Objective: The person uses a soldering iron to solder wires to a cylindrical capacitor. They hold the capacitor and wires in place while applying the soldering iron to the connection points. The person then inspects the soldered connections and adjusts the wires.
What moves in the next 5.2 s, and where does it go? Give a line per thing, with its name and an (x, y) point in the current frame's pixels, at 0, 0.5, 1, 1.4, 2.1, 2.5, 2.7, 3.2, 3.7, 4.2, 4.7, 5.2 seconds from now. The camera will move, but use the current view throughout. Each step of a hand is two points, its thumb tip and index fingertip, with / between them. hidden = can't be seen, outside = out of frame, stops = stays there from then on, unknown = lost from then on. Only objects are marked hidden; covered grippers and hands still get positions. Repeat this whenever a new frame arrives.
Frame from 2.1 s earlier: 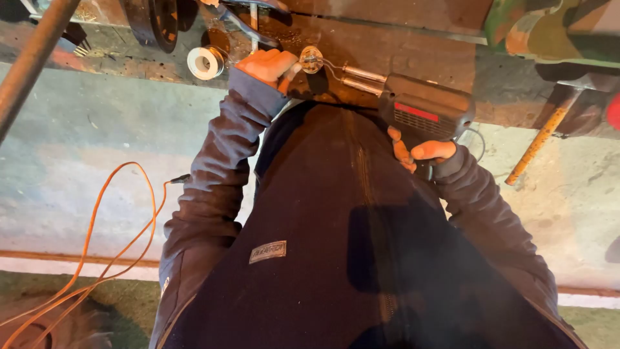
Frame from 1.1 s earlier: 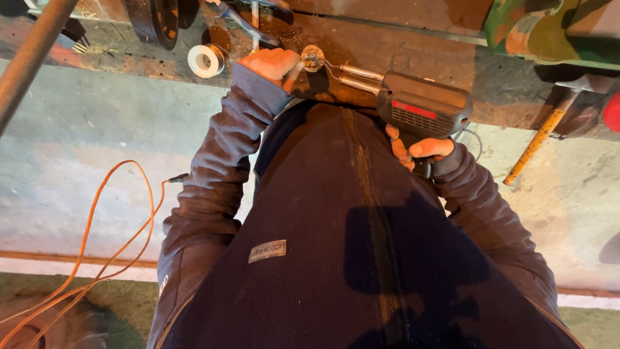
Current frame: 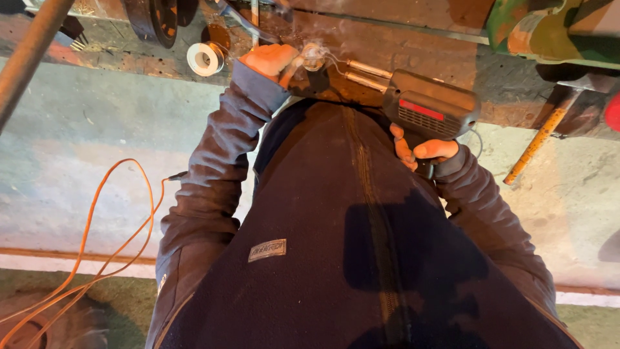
black soldering gun: (422, 102) (418, 101) (417, 102) (418, 102) (417, 103) (435, 106) (440, 102) (430, 92) (402, 132) (443, 95) (417, 9) (446, 66)
short piece of solder wire: hidden hidden hidden hidden hidden (296, 61) (280, 60) (163, 81) (169, 63) (177, 39) (199, 11) (170, 18)
left hand: (300, 61)/(290, 62) (305, 62)/(292, 64) (305, 62)/(291, 67) (304, 62)/(290, 65) (308, 64)/(292, 67) (297, 67)/(287, 63) (272, 68)/(262, 61) (164, 96)/(165, 86) (178, 84)/(186, 78) (178, 56)/(186, 52) (201, 32)/(207, 38) (170, 40)/(178, 46)
right hand: (424, 150)/(400, 125) (421, 150)/(397, 128) (419, 151)/(396, 131) (419, 151)/(395, 127) (420, 152)/(395, 130) (431, 158)/(406, 136) (432, 155)/(409, 128) (439, 152)/(407, 128) (407, 194)/(358, 126) (435, 157)/(404, 123) (441, 70)/(393, 57) (434, 132)/(408, 99)

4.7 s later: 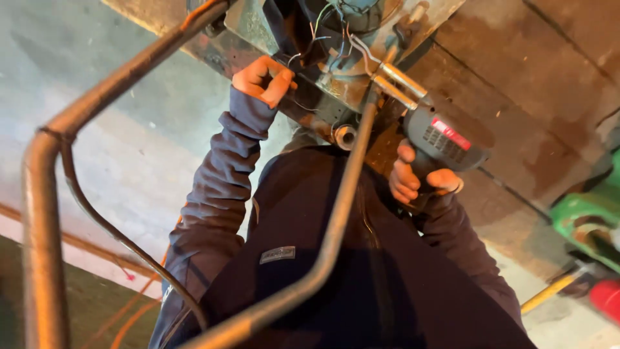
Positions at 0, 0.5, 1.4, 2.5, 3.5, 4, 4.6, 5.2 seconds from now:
black soldering gun: (438, 134) (442, 179) (312, 142) (314, 120) (311, 120) stops
short piece of solder wire: (293, 58) (272, 53) outside outside outside outside outside outside
left hand: (286, 71)/(287, 77) (264, 65)/(265, 71) outside/(227, 1) outside outside outside outside outside
right hand: (438, 180)/(409, 156) (417, 221)/(407, 189) (307, 161)/(319, 136) (324, 135)/(328, 131) (323, 127)/(319, 118) (314, 137)/(314, 131) (311, 138)/(313, 130) (312, 132)/(315, 125)

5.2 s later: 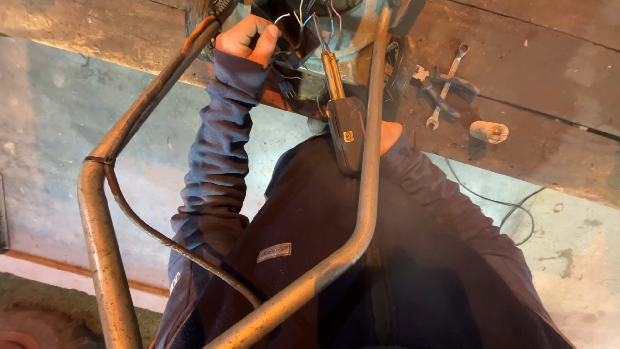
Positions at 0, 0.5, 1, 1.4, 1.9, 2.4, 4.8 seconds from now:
short piece of solder wire: (281, 17) (281, 17) (281, 16) (281, 15) (275, 7) (290, 7) (301, 11)
left hand: (273, 27)/(273, 34) (274, 26)/(273, 33) (273, 25)/(272, 32) (274, 25)/(272, 32) (269, 20)/(266, 6) (277, 14)/(278, 1) (288, 11)/outside
right hand: (353, 136)/(354, 130) (353, 141)/(348, 136) (354, 147)/(348, 139) (354, 134)/(357, 131) (353, 137)/(354, 129) (353, 145)/(355, 135) (358, 151)/(353, 131)

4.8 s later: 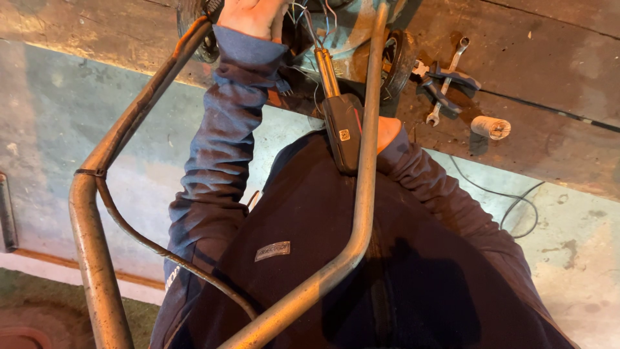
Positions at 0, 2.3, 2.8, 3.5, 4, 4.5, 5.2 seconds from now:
left hand: (282, 5)/outside (275, 8)/outside (277, 10)/outside (275, 14)/outside (278, 14)/outside (280, 11)/(280, 3) (279, 13)/(279, 1)
right hand: (357, 147)/(352, 127) (352, 137)/(348, 125) (363, 125)/(350, 124) (354, 135)/(354, 127) (355, 133)/(351, 123) (369, 114)/(353, 117) (357, 132)/(350, 127)

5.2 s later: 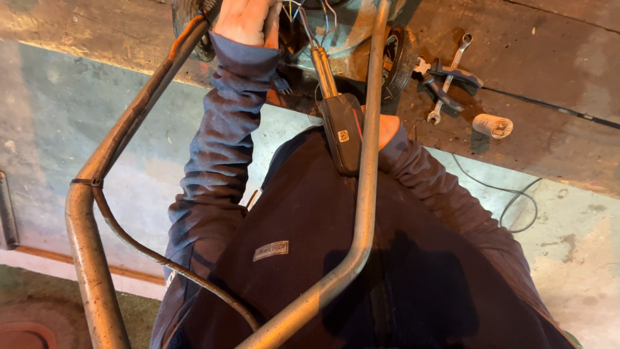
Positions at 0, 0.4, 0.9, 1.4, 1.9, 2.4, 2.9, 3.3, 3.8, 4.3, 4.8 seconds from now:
left hand: (276, 4)/outside (276, 4)/outside (277, 6)/outside (277, 7)/outside (277, 10)/outside (276, 12)/outside (279, 7)/(276, 2) stops
right hand: (358, 127)/(350, 121) (354, 138)/(361, 130) (354, 135)/(361, 131) (356, 137)/(361, 130) (356, 136)/(359, 127) (355, 140)/(361, 133) (348, 139)/(349, 122) (351, 147)/(348, 119) (357, 150)/(356, 131) (354, 133)/(351, 121) (351, 136)/(354, 120)

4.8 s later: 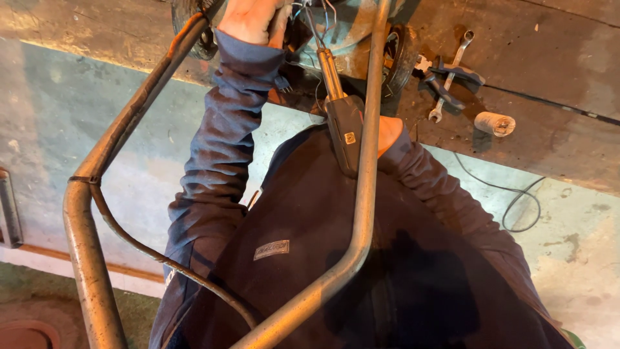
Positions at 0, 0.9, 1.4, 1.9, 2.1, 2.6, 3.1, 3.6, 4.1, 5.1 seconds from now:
black soldering gun: (345, 125) (346, 125) (344, 126) (350, 130) (363, 142) (439, 201) (575, 202) (597, 185) (559, 203) (556, 196)
cylindrical capacitor: (495, 124) (495, 124) (495, 124) (495, 124) (495, 124) (495, 124) (495, 124) (495, 124) (495, 124) (467, 159)
white spool of solder: (332, 104) (332, 104) (332, 104) (332, 104) (332, 104) (332, 104) (307, 103) (385, 132) (429, 82) (446, 83)
short piece of solder wire: (297, 5) (299, 8) (294, 11) (288, 15) (277, 52) hidden hidden hidden hidden hidden
left hand: (286, 9)/outside (289, 11)/(287, 2) (290, 11)/outside (281, 21)/(276, 7) (269, 57)/(259, 40) (308, 119)/(303, 102) (317, 105)/(302, 89) (384, 139)/(376, 119) (427, 93)/(420, 70) (447, 159)/(446, 130)
right hand: (353, 135)/(355, 119) (351, 138)/(346, 127) (352, 131)/(348, 120) (354, 154)/(348, 115) (365, 151)/(360, 129) (434, 208)/(424, 187) (507, 203)/(528, 191) (527, 198)/(548, 174) (502, 216)/(522, 192) (503, 213)/(515, 194)

